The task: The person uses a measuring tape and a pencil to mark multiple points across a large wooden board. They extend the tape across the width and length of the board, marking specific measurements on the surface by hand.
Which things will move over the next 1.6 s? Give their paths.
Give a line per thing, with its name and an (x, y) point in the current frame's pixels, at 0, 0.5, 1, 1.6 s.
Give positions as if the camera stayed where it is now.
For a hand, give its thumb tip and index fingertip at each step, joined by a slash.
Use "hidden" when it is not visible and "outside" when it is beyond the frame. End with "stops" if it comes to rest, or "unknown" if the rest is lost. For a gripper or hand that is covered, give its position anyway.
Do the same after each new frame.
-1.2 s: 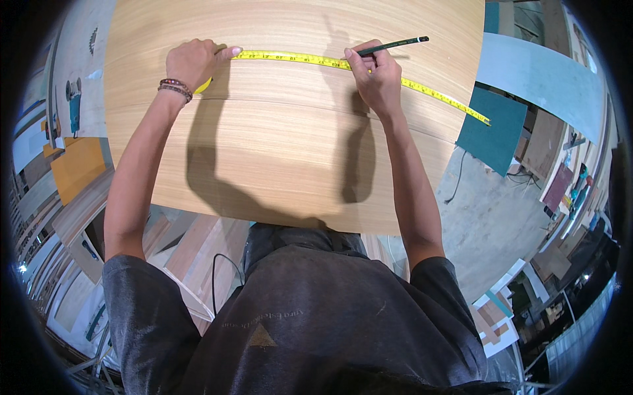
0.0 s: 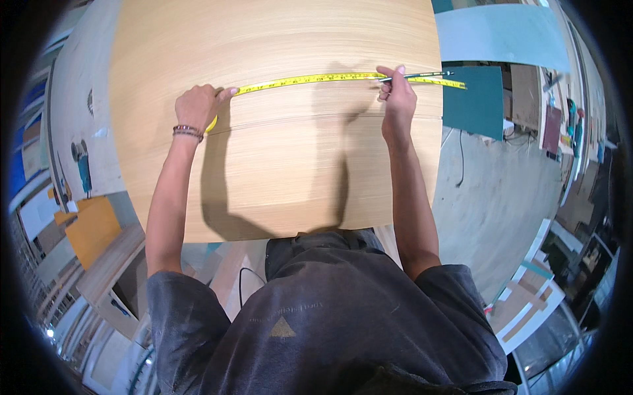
dark green pencil: (415, 75) (365, 100) stops
right hand: (398, 69)/(380, 69) (338, 79)/(340, 80) (338, 79)/(340, 80) (345, 78)/(346, 82)

